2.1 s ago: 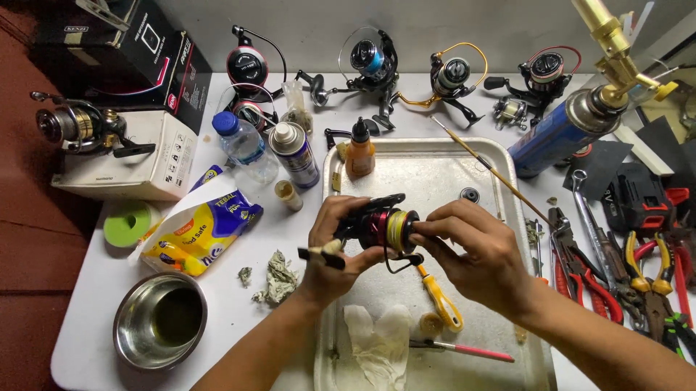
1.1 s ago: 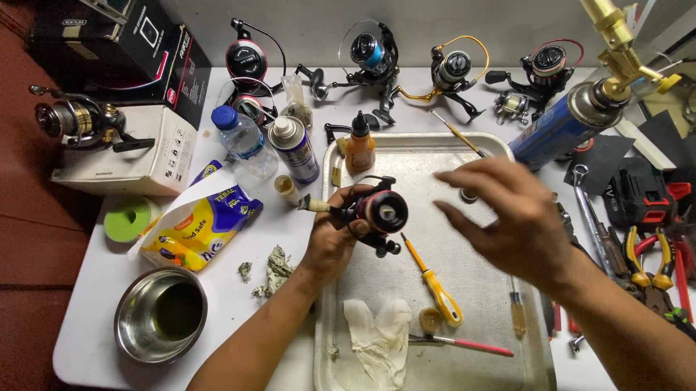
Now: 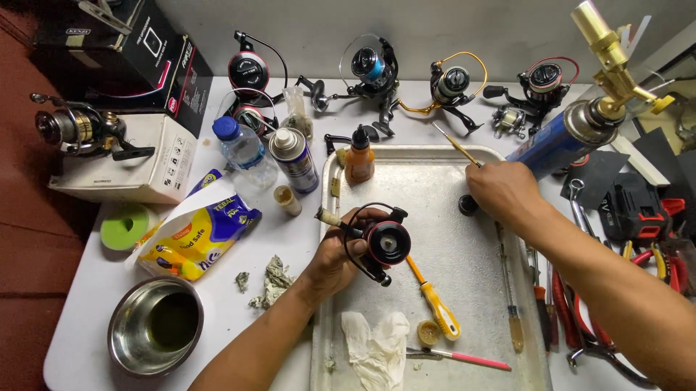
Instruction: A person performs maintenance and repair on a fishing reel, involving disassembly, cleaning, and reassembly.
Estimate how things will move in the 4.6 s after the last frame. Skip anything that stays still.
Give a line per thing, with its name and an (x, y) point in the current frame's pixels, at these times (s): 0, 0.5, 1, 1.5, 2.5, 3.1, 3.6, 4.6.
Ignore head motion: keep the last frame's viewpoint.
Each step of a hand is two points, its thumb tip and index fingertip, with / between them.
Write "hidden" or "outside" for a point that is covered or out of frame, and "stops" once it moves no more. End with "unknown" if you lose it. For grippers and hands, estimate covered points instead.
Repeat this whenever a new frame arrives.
black and red spinning reel: (383, 240) (389, 247) (390, 254) (385, 244) (404, 258) (409, 269) (374, 238) (346, 220)
crumpled white tissue: (375, 348) (375, 348) (375, 348) (375, 348) (375, 348) (375, 348) (375, 348) (403, 225)
left hand: (368, 242)/(386, 210) (371, 231)/(388, 220) (381, 222)/(393, 241) (372, 216)/(385, 239) (390, 238)/(394, 244) (398, 251)/(402, 250) (352, 226)/(375, 221) (321, 211)/(345, 202)
right hand: (483, 176)/(483, 182) (444, 243)/(442, 237) (444, 236)/(440, 232) (447, 236)/(444, 231) (431, 267)/(433, 263) (437, 286)/(433, 276) (479, 249)/(461, 224) (413, 235)/(422, 229)

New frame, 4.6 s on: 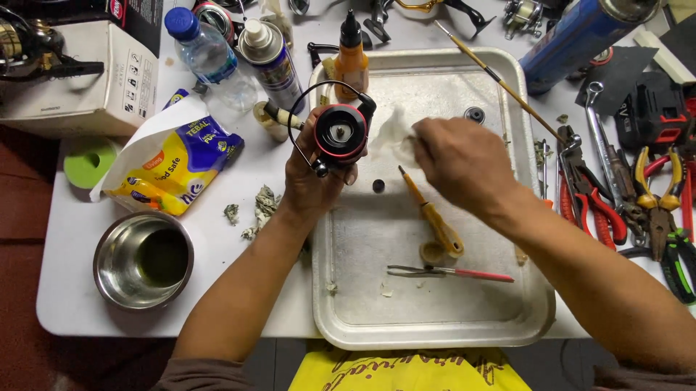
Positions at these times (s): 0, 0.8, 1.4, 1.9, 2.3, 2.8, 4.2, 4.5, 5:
black and red spinning reel: (339, 133) (372, 150) (401, 171) (406, 160) (404, 161) stops
crumpled white tissue: (402, 139) (423, 107) stops
metal tweezers: (415, 272) (417, 258) (440, 169) (456, 151) (441, 156) (436, 158) (433, 153) (429, 155) (426, 154)
left hand: (309, 122)/(336, 112) (348, 153)/(367, 126) (381, 171)/(384, 139) (389, 172)/(401, 138) (389, 175)/(395, 137) (387, 174)/(392, 136) stops
right hand: (415, 147)/(425, 140) (404, 266)/(416, 253) (443, 172)/(448, 151) (465, 154)/(450, 128) (456, 161)/(447, 134) (445, 161)/(446, 135) (446, 156)/(447, 133) (441, 165)/(441, 137) (442, 159)/(441, 139)

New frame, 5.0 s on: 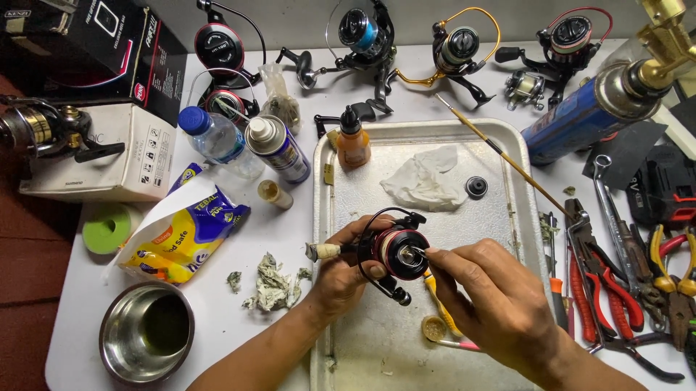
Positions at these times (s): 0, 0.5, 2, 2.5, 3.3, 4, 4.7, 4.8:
black and red spinning reel: (397, 253) (398, 254) (402, 263) (402, 266) (404, 275) (408, 274) stops
metal tweezers: (422, 254) (419, 256) (423, 265) (421, 269) (424, 281) (428, 280) (444, 301) (444, 300)
left hand: (379, 270)/(387, 224) (381, 270)/(392, 227) (386, 277)/(401, 236) (385, 277)/(407, 241) (388, 284)/(411, 248) stops
right hand: (435, 270)/(433, 253) (434, 277)/(428, 252) (444, 286)/(432, 261) (445, 286)/(431, 261) (446, 294)/(432, 276) (449, 295)/(434, 274) (456, 314)/(445, 296) (457, 313)/(446, 295)

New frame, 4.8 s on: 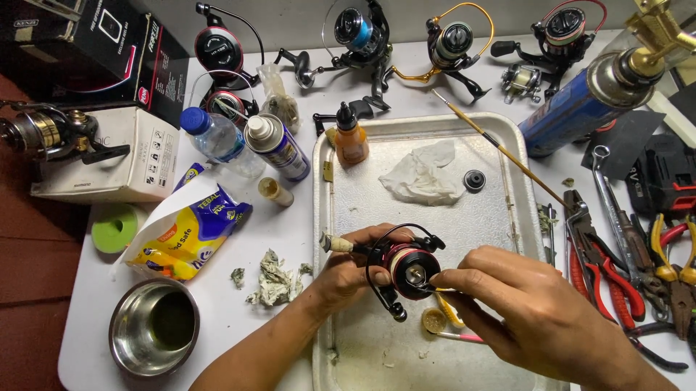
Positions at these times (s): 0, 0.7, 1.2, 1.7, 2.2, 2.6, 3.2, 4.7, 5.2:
left hand: (387, 279)/(405, 238) (386, 274)/(401, 233) (390, 279)/(395, 235) (388, 282)/(393, 236) (385, 287)/(396, 240) (393, 294)/(403, 245) (383, 277)/(401, 238) stops

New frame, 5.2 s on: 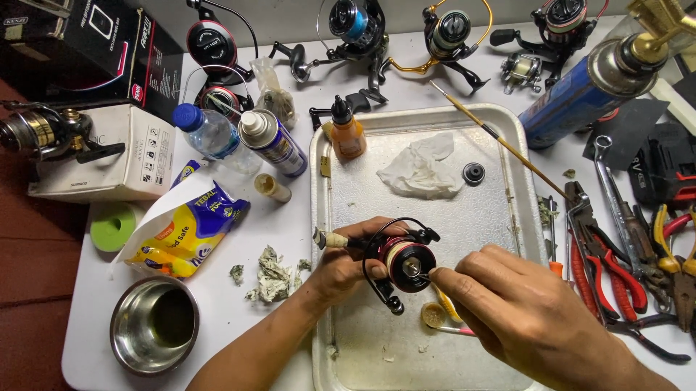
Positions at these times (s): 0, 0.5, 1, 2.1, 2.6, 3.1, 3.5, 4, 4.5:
black and red spinning reel: (403, 262) (402, 259) (401, 258) (401, 256) (380, 236) (371, 226) (373, 228) (387, 253) (384, 249)
metal tweezers: (425, 276) (426, 271) (428, 268) (426, 271) (481, 230) (480, 272) stops
pink-handled small brush: (462, 330) (462, 330) (462, 330) (462, 330) (462, 330) (462, 330) (460, 383) outside (436, 343)
left hand: (382, 270)/(402, 232) (383, 269)/(401, 229) (379, 265)/(398, 226) (381, 263)/(398, 224) (356, 233)/(380, 211) (339, 208)/(377, 210) (346, 219)/(373, 207) (365, 236)/(387, 229) (362, 222)/(388, 224)
right hand: (446, 297)/(436, 275) (443, 292)/(437, 276) (452, 291)/(437, 269) (446, 294)/(435, 271) (487, 245)/(481, 219) (482, 290)/(491, 274) (467, 358)/(475, 351) (531, 346)/(519, 318) (479, 313)/(474, 301)

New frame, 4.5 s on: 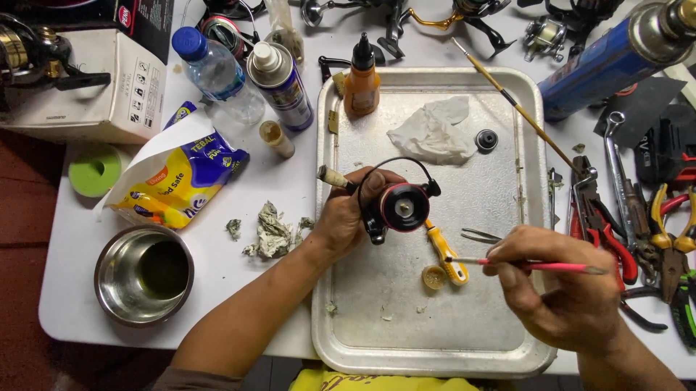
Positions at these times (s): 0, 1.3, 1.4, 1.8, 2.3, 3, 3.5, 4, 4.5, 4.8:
black and red spinning reel: (397, 206) (398, 210) (399, 210) (400, 213) (402, 217) (407, 221) (403, 215) (399, 206) (386, 223) (387, 236)
pink-handled small brush: (524, 265) (470, 284) (470, 283) (529, 283) (500, 241) (468, 227) (493, 259) (553, 252) (503, 110) (501, 117)
left hand: (378, 176)/(401, 182) (379, 179)/(402, 185) (379, 181)/(403, 186) (382, 183)/(403, 187) (386, 186)/(407, 189) (395, 194)/(410, 194) (388, 184)/(411, 193) (379, 174)/(409, 190) (389, 177)/(408, 188) (393, 186)/(407, 182)
right hand: (502, 267)/(496, 256) (448, 290)/(451, 279) (449, 291)/(452, 280) (505, 282)/(497, 271) (474, 239)/(467, 226) (442, 228)/(438, 220) (463, 252)/(453, 241) (525, 244)/(518, 234) (490, 151)/(487, 133) (490, 155)/(489, 137)

